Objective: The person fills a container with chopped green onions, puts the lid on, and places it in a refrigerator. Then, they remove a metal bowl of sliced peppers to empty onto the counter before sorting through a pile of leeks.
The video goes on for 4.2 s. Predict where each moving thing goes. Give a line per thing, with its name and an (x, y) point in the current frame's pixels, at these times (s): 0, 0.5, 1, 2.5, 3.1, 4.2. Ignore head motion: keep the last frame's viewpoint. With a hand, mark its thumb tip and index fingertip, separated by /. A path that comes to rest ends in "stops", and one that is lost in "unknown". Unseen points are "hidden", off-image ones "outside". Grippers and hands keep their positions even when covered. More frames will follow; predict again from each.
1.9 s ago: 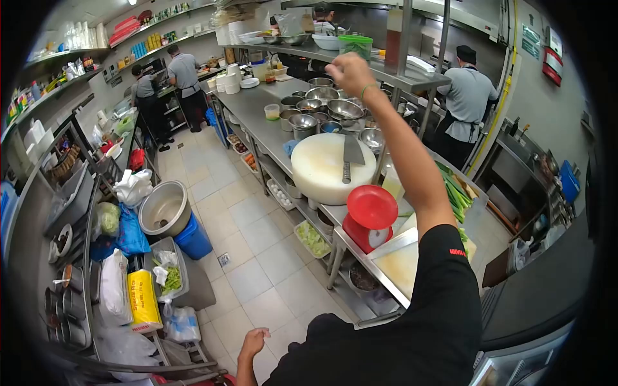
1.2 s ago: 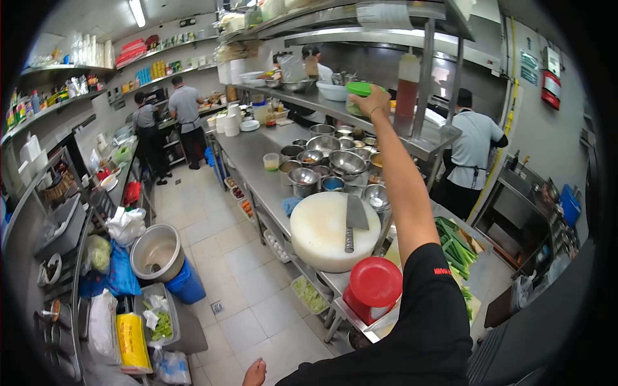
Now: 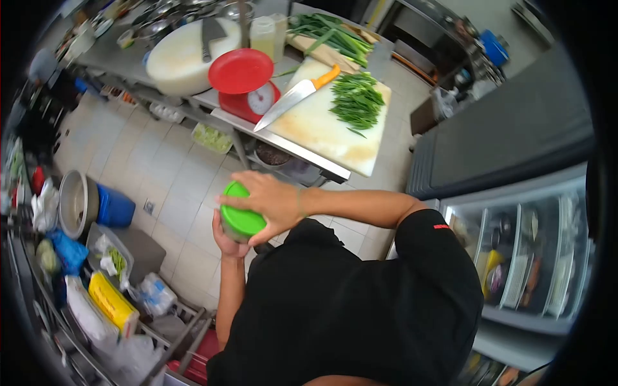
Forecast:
clear round plastic container: (238, 226) (262, 173) (272, 162) (332, 99) (292, 100) (342, 206)
green plastic lid: (242, 209) (234, 68) (243, 71) (239, 75) stops
small batch of pale chopped green onions: hidden (260, 176) (266, 167) (321, 115) stops
left hand: (214, 208)/(239, 189) (223, 176)/(250, 152) (232, 175)/(252, 150) (331, 104)/(310, 78) (259, 109)/(268, 89) (320, 220)/(317, 191)
right hand: (256, 235)/(221, 201) (242, 81)/(228, 45) (258, 67)/(254, 52) (367, 120)/(361, 113) (354, 116)/(350, 114) (367, 71)/(368, 67)

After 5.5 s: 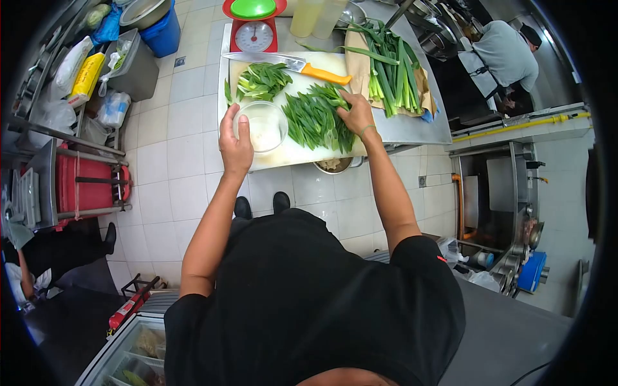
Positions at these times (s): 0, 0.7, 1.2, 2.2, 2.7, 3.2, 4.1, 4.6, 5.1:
large batch of chopped green onions: (319, 118) (320, 119) (307, 109) (305, 127) (309, 130) (317, 118) (311, 110) (324, 95) (336, 84)
left hand: (243, 118)/(236, 106) (253, 117)/(232, 100) (286, 148)/(228, 92) (288, 131)/(246, 93) (288, 136)/(256, 95) (282, 128)/(282, 119) (283, 134)/(270, 86) (282, 139)/(261, 84) (277, 142)/(233, 80)
right hand: (339, 109)/(342, 91) (355, 81)/(350, 68) (279, 89)/(264, 91) (262, 122)/(254, 112) (271, 115)/(269, 113) (331, 131)/(356, 114) (300, 127)/(325, 98) (329, 110)/(331, 93) (339, 90)/(329, 79)

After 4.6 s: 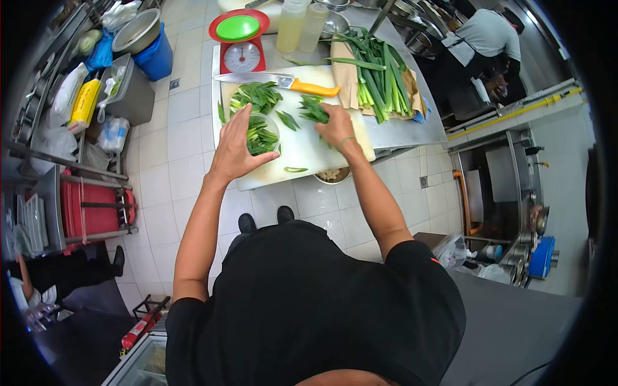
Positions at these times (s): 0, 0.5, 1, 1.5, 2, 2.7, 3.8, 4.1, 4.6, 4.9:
large batch of chopped green onions: (314, 109) (322, 97) (251, 133) (254, 129) (259, 129) (267, 129) (257, 141) (257, 141) hidden hidden
left hand: (275, 156)/(250, 105) (270, 160)/(223, 104) (275, 154)/(224, 105) (272, 144)/(241, 109) (280, 145)/(250, 104) (284, 145)/(251, 97) (265, 148)/(265, 141) (263, 146)/(263, 128) (273, 136)/(273, 111) (270, 138)/(273, 111)
right hand: (320, 123)/(320, 106) (325, 103)/(316, 94) (240, 136)/(231, 120) (250, 142)/(241, 123) (261, 145)/(245, 134) (257, 118)/(253, 112) (286, 122)/(295, 106) (277, 126)/(287, 113) (315, 127)/(316, 111) (309, 140)/(319, 111)

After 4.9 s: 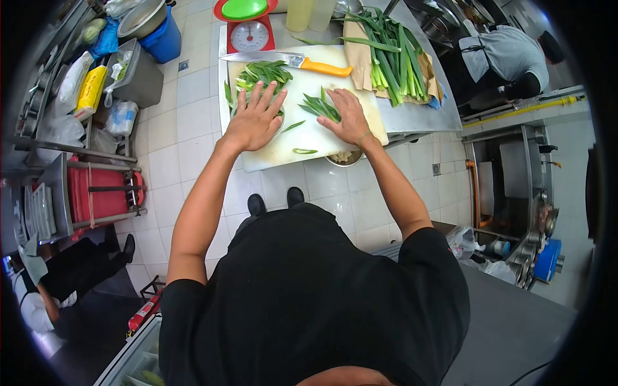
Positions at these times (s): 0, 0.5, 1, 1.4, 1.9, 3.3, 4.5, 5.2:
clear round plastic container: (267, 124) (276, 127) (291, 120) (285, 118) (285, 118) (279, 122) (295, 124) (256, 137)
large batch of chopped green onions: hidden hidden (296, 119) (285, 118) (285, 118) (279, 122) (293, 130) (256, 137)
left hand: (278, 118)/(281, 91) (288, 124)/(294, 96) (303, 125)/(302, 87) (304, 135)/(264, 83) (303, 133)/(271, 84) (288, 141)/(265, 96) (309, 144)/(275, 97) (269, 155)/(226, 115)
right hand: (319, 121)/(331, 91) (296, 125)/(299, 92) (306, 110)/(302, 100) (323, 87)/(317, 83) (291, 102)/(284, 89) (298, 95)/(298, 89) (288, 129)/(279, 118) (296, 106)/(297, 102)

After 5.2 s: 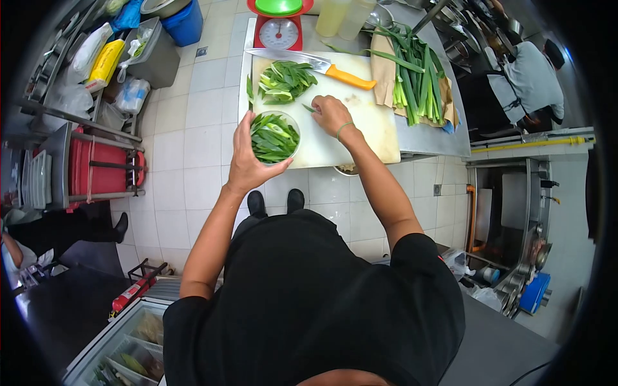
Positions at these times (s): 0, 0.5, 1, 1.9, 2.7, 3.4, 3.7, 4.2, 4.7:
clear round plastic container: (274, 138) (287, 131) (300, 130) stops
small batch of pale chopped green onions: (286, 81) (286, 81) (286, 81) (286, 81) (286, 81) (286, 81) (277, 88) (283, 83) (314, 63)
large batch of chopped green onions: (274, 138) (289, 131) (303, 130) stops
left hand: (286, 159)/(249, 111) (302, 157)/(261, 105) (301, 165)/(253, 110) (300, 157)/(250, 108) (256, 114)/(258, 101) (260, 109)/(258, 98) (258, 106)/(255, 91) (254, 104)/(254, 93) (304, 158)/(260, 98)
right hand: (316, 112)/(318, 108) (291, 130)/(291, 121) (249, 82)/(250, 76) (266, 96)/(265, 91) (288, 138)/(282, 119) (273, 105)/(258, 63) (269, 112)/(258, 79) (282, 95)/(269, 80) (303, 68)/(298, 45)

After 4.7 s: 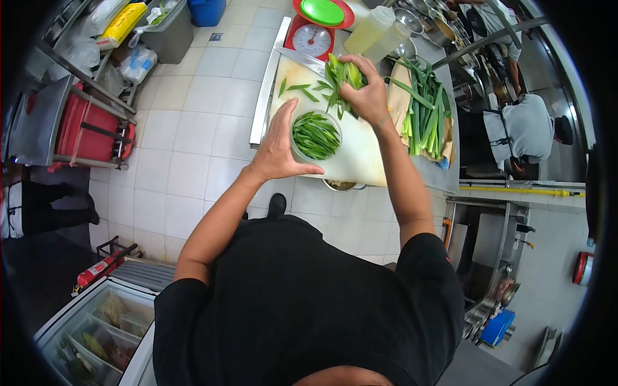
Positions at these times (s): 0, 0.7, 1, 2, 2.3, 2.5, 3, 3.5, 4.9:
small batch of pale chopped green onions: (344, 79) (315, 135) (325, 132) hidden hidden hidden hidden hidden hidden
left hand: (321, 169)/(294, 101) (327, 167)/(311, 97) (329, 160)/(319, 102) (329, 177)/(339, 106) (338, 159)/(350, 115) (333, 144)/(344, 119) (330, 146)/(333, 134) (323, 152)/(321, 138) (337, 137)/(333, 111)
right hand: (342, 83)/(343, 60) (308, 129)/(310, 109) (317, 124)/(319, 106) (320, 129)/(324, 112) (357, 116)/(341, 96) (352, 108)/(333, 94) (344, 99)/(343, 90) (299, 93)/(315, 80) (363, 103)/(360, 101)

